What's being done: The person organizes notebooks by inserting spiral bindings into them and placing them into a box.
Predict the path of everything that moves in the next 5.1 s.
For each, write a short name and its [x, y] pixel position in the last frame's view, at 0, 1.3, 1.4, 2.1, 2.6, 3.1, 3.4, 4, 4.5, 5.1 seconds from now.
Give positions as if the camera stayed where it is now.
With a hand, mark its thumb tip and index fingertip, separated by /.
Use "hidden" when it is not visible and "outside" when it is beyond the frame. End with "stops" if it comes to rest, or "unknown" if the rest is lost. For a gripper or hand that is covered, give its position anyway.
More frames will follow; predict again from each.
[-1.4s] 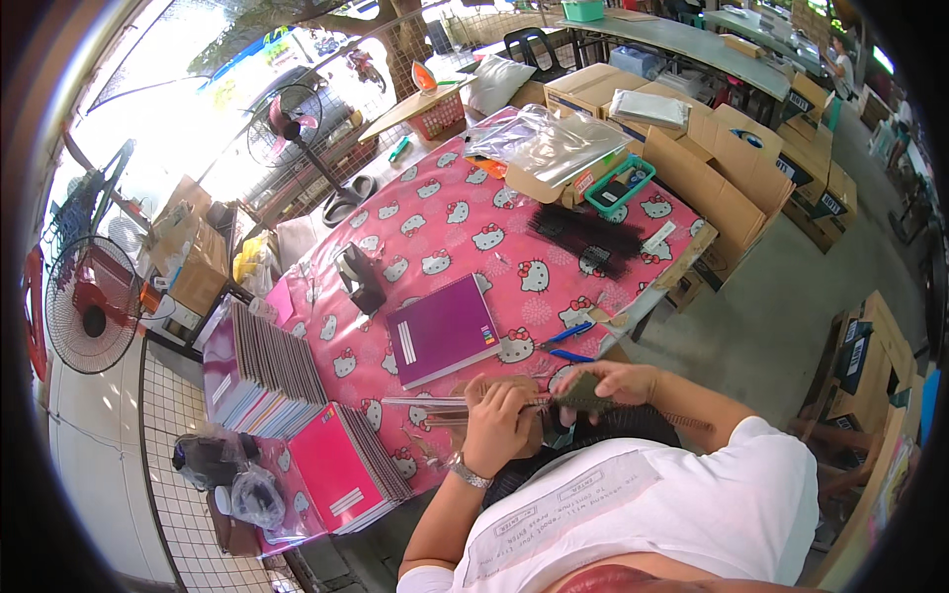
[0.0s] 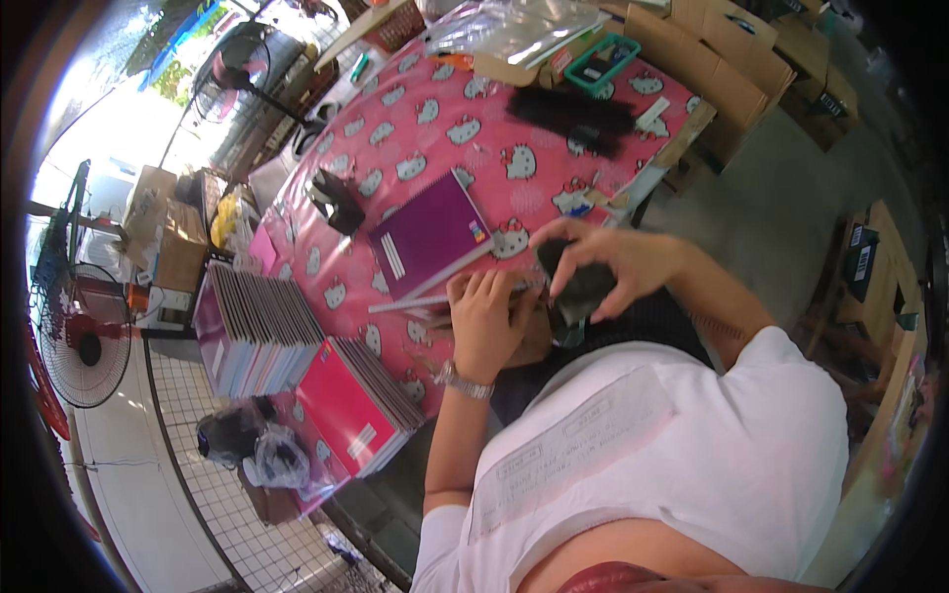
red-brown notebook: [445, 302] [450, 311] [453, 309] [455, 311] [459, 313] [465, 305] [459, 307] [464, 307] [483, 308] [480, 303]
dark green rubber pad: [578, 279] [533, 267] [532, 263] [543, 276] [524, 264] [494, 272] [470, 272] [439, 288] [472, 278] [442, 284]
black spiral coil: hidden [549, 293] [552, 284] [553, 288] [553, 291] [566, 274] [554, 274] [528, 287] [557, 287] [524, 288]
left hand: [530, 291]/[520, 279] [518, 306]/[501, 295] [519, 306]/[501, 294] [517, 311]/[505, 293] [522, 313]/[499, 294] [493, 306]/[465, 292] [480, 307]/[455, 297] [455, 315]/[428, 310] [473, 316]/[444, 305] [435, 323]/[423, 310]
right hand: [600, 315]/[557, 287] [552, 294]/[518, 288] [546, 292]/[517, 279] [551, 305]/[526, 295] [548, 302]/[520, 296] [503, 290]/[482, 284] [487, 299]/[467, 290] [463, 284]/[441, 298] [483, 298]/[458, 301] [459, 301]/[434, 304]

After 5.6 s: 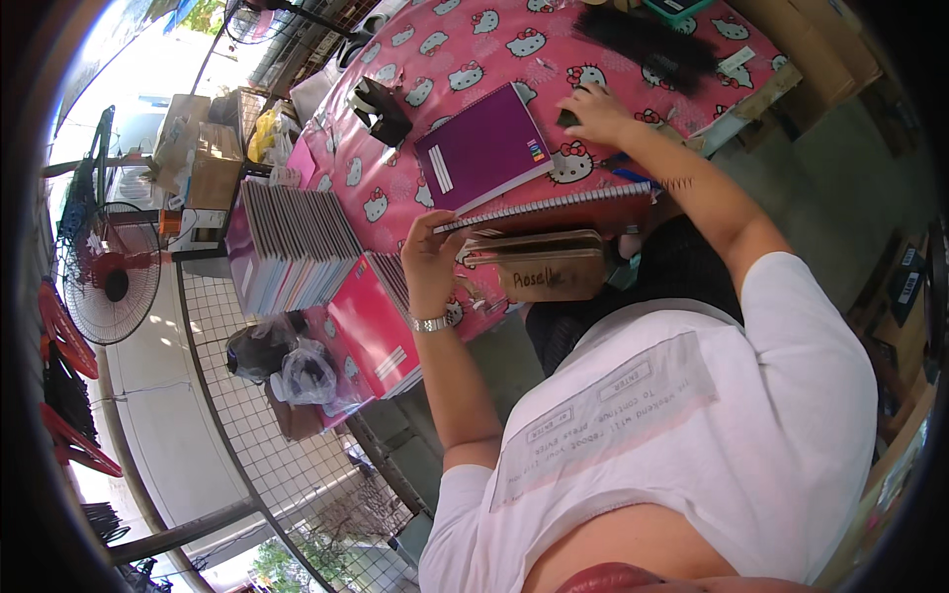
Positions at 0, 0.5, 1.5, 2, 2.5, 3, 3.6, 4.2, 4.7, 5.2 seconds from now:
red-brown notebook: [552, 215] [549, 202] [555, 201] [336, 355] [382, 321] [378, 324] [369, 329] stops
purple notebook: [482, 148] [482, 148] [482, 148] [482, 148] [482, 148] [464, 157] [464, 160] [470, 160] [477, 150] [467, 161]
blue-handled pliers: hidden hidden [493, 277] [639, 146] [624, 158] stops
black spiral coil: [566, 200] [554, 167] [535, 175] [339, 339] [410, 306] [399, 311] hidden hidden hidden hidden
left hand: [461, 233]/[450, 221] [455, 220]/[445, 208] [435, 236]/[428, 226] [283, 315]/[281, 308] [366, 329]/[346, 326] [360, 338]/[341, 335] [406, 201]/[408, 205] [423, 183]/[422, 194] [440, 189]/[443, 190] [448, 191]/[447, 187]
right hand: [562, 145]/[554, 111] [658, 142]/[654, 115] [480, 270]/[475, 249] [573, 155]/[574, 133] [521, 143]/[544, 123] [521, 134]/[524, 124] [501, 146]/[512, 124] [520, 142]/[532, 120] [522, 131]/[525, 117] [495, 143]/[495, 131]

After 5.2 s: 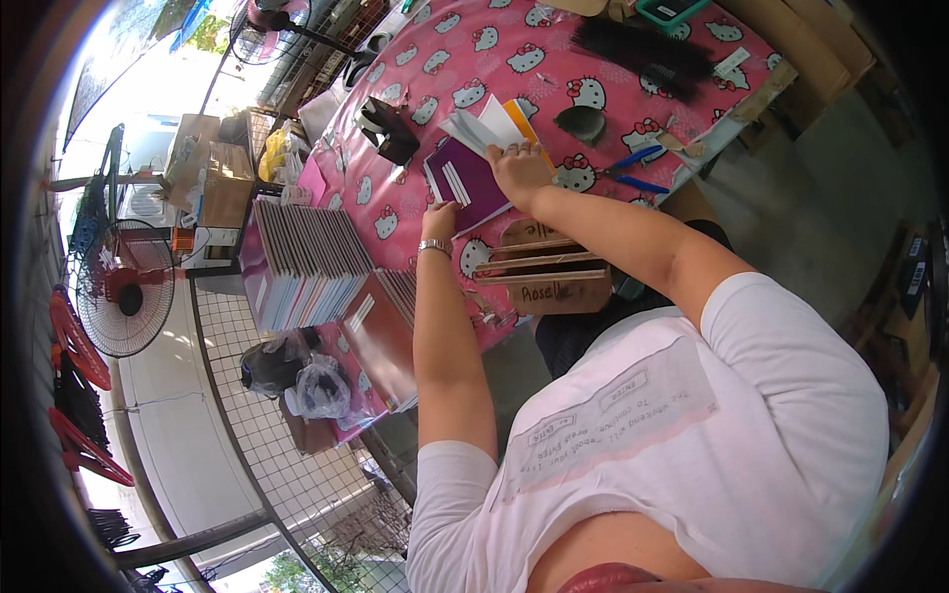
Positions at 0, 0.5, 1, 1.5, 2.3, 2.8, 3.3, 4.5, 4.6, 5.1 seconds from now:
purple notebook: [472, 175] [443, 188] [518, 242] [509, 249] [513, 244] [518, 256] [517, 249] [512, 249] [508, 252] [513, 258]
dark green rubber pad: [580, 125] [580, 125] [580, 125] [580, 125] [580, 125] [580, 125] [580, 125] [570, 126] [569, 135] [600, 221]
left hand: [454, 204]/[454, 200] [400, 215]/[384, 202] [438, 270]/[421, 253] [554, 257]/[536, 221] [594, 242]/[578, 224] [574, 256]/[571, 239] [577, 245]/[571, 227] [579, 260]/[576, 245] [579, 262]/[576, 248] [569, 262]/[547, 250]
right hand: [499, 155]/[499, 144] [500, 173]/[480, 143] [581, 264]/[577, 214] [577, 268]/[584, 236] [598, 115]/[574, 101] [612, 235]/[595, 231] [610, 227]/[593, 215] [590, 144]/[577, 137] [589, 153]/[573, 142] [591, 243]/[585, 235]

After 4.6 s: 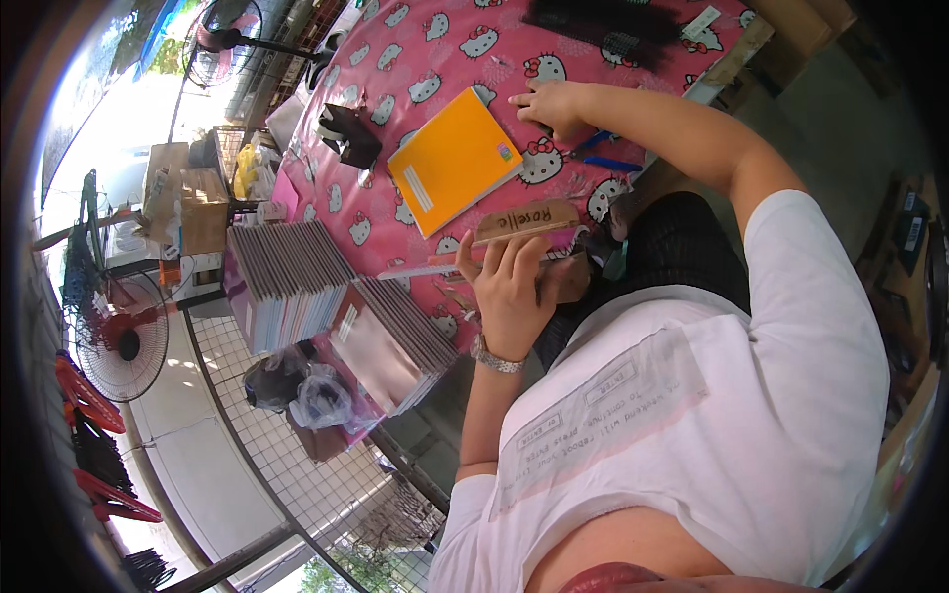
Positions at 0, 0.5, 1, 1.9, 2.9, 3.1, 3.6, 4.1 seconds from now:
dark green rubber pad: [537, 116] [566, 217] [556, 225] [523, 219] [484, 233] [476, 233] [458, 230] [443, 239]
black spiral coil: hidden [589, 233] [591, 225] [587, 225] [582, 214] [575, 214] [547, 225] [543, 229]
left hand: [551, 257]/[546, 244] [542, 256]/[517, 247] [546, 257]/[519, 246] [527, 249]/[490, 242] [494, 256]/[459, 246] [490, 252]/[451, 246] [457, 268]/[431, 259] [455, 270]/[428, 260]
right hand: [560, 132]/[543, 122] [559, 240]/[555, 228] [555, 241]/[552, 235] [510, 237]/[503, 232] [479, 257]/[480, 241] [470, 253]/[472, 239] [444, 255]/[450, 249] [430, 261]/[441, 255]

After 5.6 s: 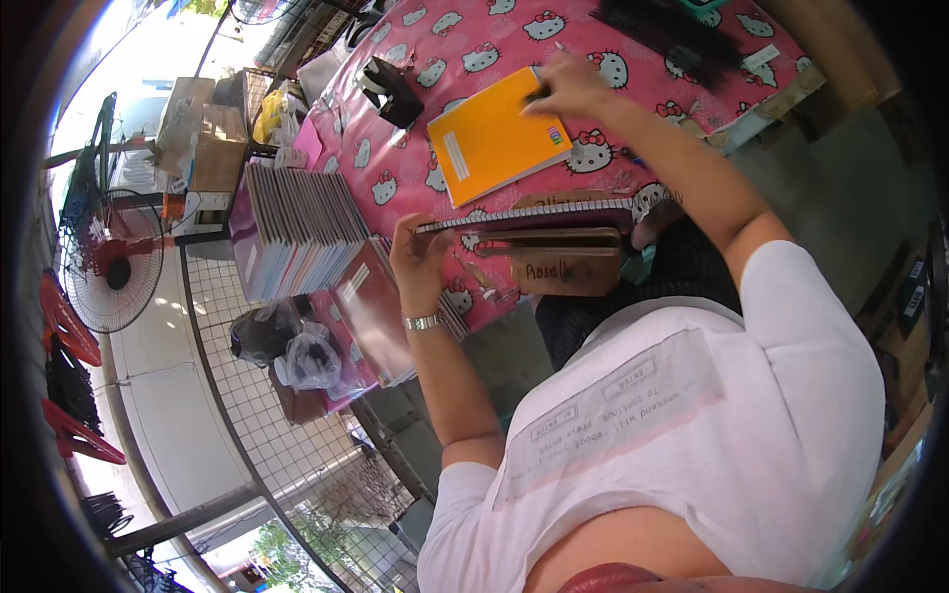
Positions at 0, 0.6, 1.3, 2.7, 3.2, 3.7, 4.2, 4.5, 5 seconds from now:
purple notebook: [526, 219] [539, 209] [557, 199] [346, 344] [383, 306] stops
yellow notebook: [498, 136] [498, 136] [498, 136] [498, 136] [491, 143] [488, 139] [515, 230] stops
dark green rubber pad: [537, 95] [606, 81] stops
blue-handled pliers: hidden hidden [459, 271] [667, 137] [653, 145] stops
black spiral coil: [549, 208] [545, 187] [534, 185] [348, 331] hidden hidden hidden hidden hidden
left hand: [449, 234]/[435, 222] [440, 227]/[434, 213] [438, 228]/[432, 214] [288, 293]/[291, 286] [449, 172]/[449, 173] [435, 203]/[427, 188] [465, 248]/[442, 232] [566, 233]/[551, 192] [606, 214]/[579, 208]
right hand: [538, 118]/[550, 97] [684, 117]/[680, 86] [459, 282]/[453, 239] [607, 142]/[602, 116] [527, 117]/[542, 121] [569, 144]/[575, 123] [576, 232]/[579, 203] [594, 211]/[587, 194] [635, 30]/[628, 22]

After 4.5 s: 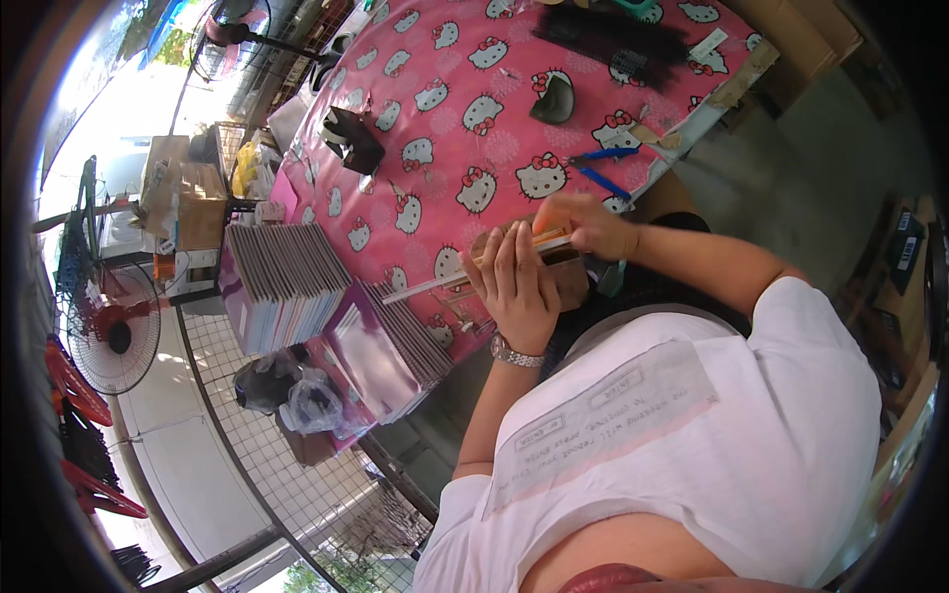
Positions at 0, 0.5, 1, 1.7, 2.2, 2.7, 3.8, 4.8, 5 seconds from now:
dark green rubber pad: [553, 101] [553, 101] [553, 101] [553, 101] [553, 101] [542, 120] [554, 234] [512, 239] [507, 239]
black spiral coil: hidden hidden [582, 199] [567, 225] [575, 235] [603, 219] [595, 233] [611, 213] [599, 212]
left hand: [524, 263]/[503, 228] [561, 239]/[533, 238] [560, 237]/[544, 220] [541, 243]/[538, 228] [557, 249]/[546, 228] [544, 253]/[526, 241] [542, 266]/[516, 252] [491, 265]/[465, 256] [492, 266]/[464, 257]
right hand: [552, 236]/[544, 219] [580, 41]/[573, 34] [593, 209]/[577, 195] [595, 221]/[567, 223] [582, 243]/[549, 209] [550, 148]/[531, 127] [588, 245]/[531, 257] [540, 243]/[484, 258] [532, 244]/[478, 260]

